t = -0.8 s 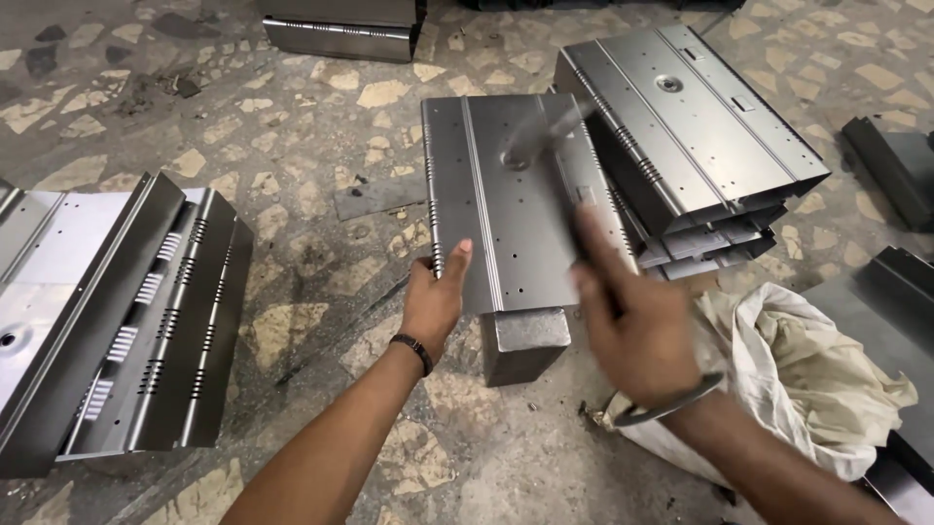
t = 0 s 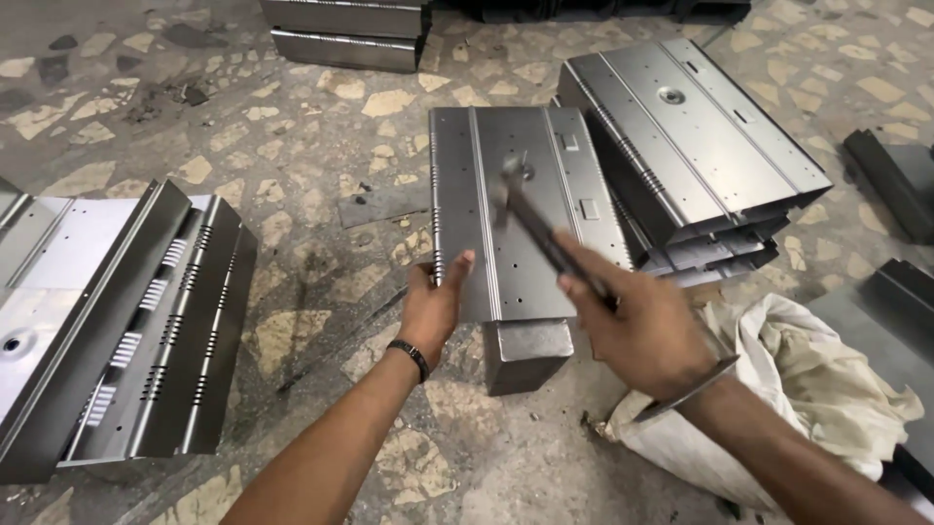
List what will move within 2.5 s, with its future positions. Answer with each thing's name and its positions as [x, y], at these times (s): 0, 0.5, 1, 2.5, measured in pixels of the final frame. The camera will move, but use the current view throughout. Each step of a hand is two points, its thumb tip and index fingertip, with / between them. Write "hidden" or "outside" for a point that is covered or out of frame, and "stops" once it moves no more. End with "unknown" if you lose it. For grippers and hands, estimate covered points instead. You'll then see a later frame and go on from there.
hammer with dark handle: [552, 245] [556, 257] [542, 266] [539, 463]
right hand: [564, 292]/[564, 237] [575, 308]/[574, 252] [564, 305]/[560, 241] [570, 477]/[563, 431]

